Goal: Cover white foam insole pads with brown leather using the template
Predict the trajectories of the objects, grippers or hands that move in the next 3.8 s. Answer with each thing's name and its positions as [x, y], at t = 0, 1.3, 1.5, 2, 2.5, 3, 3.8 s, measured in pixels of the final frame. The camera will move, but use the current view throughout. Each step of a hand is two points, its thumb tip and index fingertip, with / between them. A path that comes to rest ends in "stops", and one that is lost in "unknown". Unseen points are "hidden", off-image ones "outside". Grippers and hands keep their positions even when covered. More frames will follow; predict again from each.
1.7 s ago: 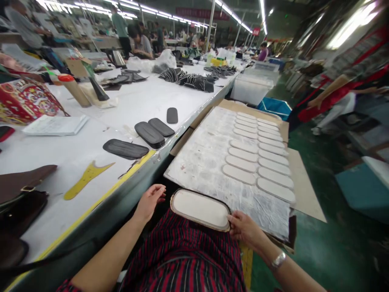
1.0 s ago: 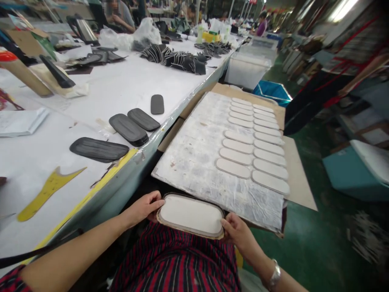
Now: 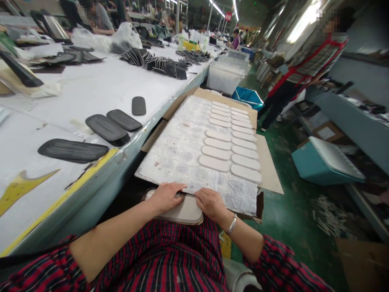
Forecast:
white oval foam pad with brown leather edging: [176, 208] [172, 210] [172, 209] [173, 207] [172, 208] [172, 208] [163, 203]
left hand: [182, 198]/[187, 188] [153, 197]/[164, 191] [153, 197]/[162, 191] [161, 240]/[170, 218] [168, 226]/[170, 222] [169, 218]/[169, 210] [149, 213]/[145, 191]
right hand: [197, 197]/[195, 198] [163, 191]/[158, 192] [165, 186]/[161, 187] [185, 233]/[184, 224] [186, 224]/[189, 228] [179, 224]/[186, 194] [153, 219]/[163, 190]

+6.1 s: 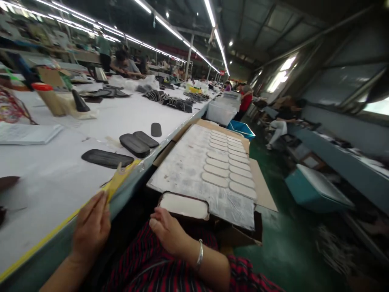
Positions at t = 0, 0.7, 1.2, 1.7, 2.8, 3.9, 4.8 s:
yellow forked template: [115, 182] [221, 220] [212, 207] [210, 209] [212, 214] [184, 189] [185, 197]
left hand: [110, 210]/[109, 196] [197, 226]/[200, 198] [199, 225]/[202, 194] [201, 225]/[202, 198] [203, 224]/[206, 194] [155, 191]/[167, 192] [167, 193]/[169, 191]
right hand: [153, 223]/[153, 211] [218, 211]/[218, 223] [212, 198]/[212, 207] [208, 200]/[209, 209] [212, 205]/[211, 212] [173, 184]/[179, 190] [174, 191]/[180, 198]

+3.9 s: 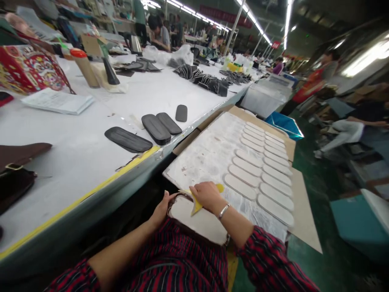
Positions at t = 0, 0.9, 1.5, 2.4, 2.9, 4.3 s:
yellow forked template: [204, 199] [204, 211] outside [143, 247] [163, 260] [220, 273]
left hand: [168, 191]/[182, 193] [182, 199]/[185, 194] [175, 195]/[184, 194] [173, 186]/[187, 194] [191, 199]/[187, 203] [191, 229]/[193, 198]
right hand: [191, 187]/[197, 194] [191, 198]/[197, 205] [187, 257]/[190, 254] [165, 227]/[162, 228] [174, 228]/[168, 232] [202, 251]/[202, 265]

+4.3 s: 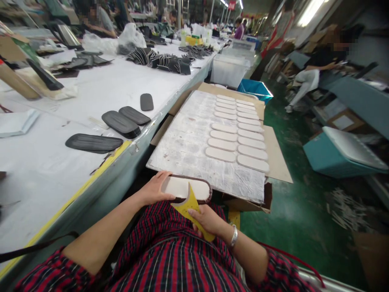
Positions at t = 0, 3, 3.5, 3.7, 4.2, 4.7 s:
white oval foam pad with brown leather edging: [185, 188] hidden [167, 186] [168, 187] [173, 188] hidden
yellow forked template: [193, 213] [61, 183] [52, 187] stops
brown oval leather piece: [94, 143] [94, 143] [92, 145] [58, 140] [166, 210] [185, 193]
left hand: [175, 198]/[173, 174] [58, 176]/[31, 169] [95, 137]/[95, 139] [30, 135]/[32, 137] [131, 193]/[123, 193] [153, 183]/[151, 192]

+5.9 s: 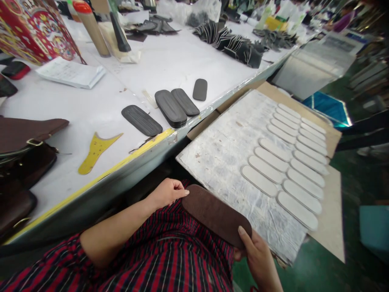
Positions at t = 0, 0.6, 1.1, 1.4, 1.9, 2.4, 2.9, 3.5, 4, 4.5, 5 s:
brown oval leather piece: [216, 216] [216, 214] [218, 211] [219, 211] [222, 212] [223, 211] [229, 215] [227, 213] [229, 217] [222, 218] [215, 212]
left hand: [190, 191]/[183, 196] [191, 190]/[182, 197] [192, 189]/[183, 197] [190, 190]/[182, 197] [192, 190]/[185, 198] [192, 194]/[185, 193] [213, 228]/[212, 211] [230, 237]/[230, 223] [234, 241]/[242, 239] [225, 247]/[241, 247] [189, 210]/[186, 184]
right hand: [239, 228]/[238, 240] [239, 226]/[234, 231] [241, 225]/[236, 233] [243, 224]/[235, 227] [245, 226]/[236, 229] [245, 225]/[237, 227] [247, 231]/[247, 244] [252, 233]/[246, 244] [253, 236]/[251, 247] [246, 238]/[244, 230] [204, 231]/[217, 203]

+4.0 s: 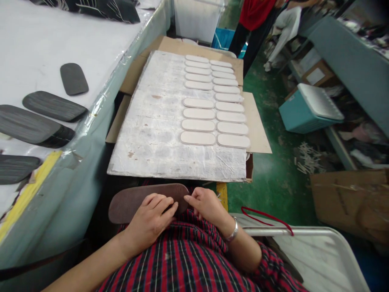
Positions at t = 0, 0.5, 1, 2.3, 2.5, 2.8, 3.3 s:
brown oval leather piece: [149, 203] [147, 206] [144, 205] [137, 207] [138, 205] [143, 204] [142, 203]
left hand: [171, 215]/[179, 206] [167, 225]/[180, 214] [122, 223]/[108, 201] [96, 212]/[103, 216] [100, 211]/[103, 218] [110, 213]/[102, 225] [113, 208]/[110, 221]
right hand: [189, 195]/[193, 204] [183, 203]/[185, 195] [142, 230]/[140, 197] [135, 200]/[128, 191] [133, 202]/[126, 192] [130, 208]/[128, 191] [128, 209]/[126, 190]

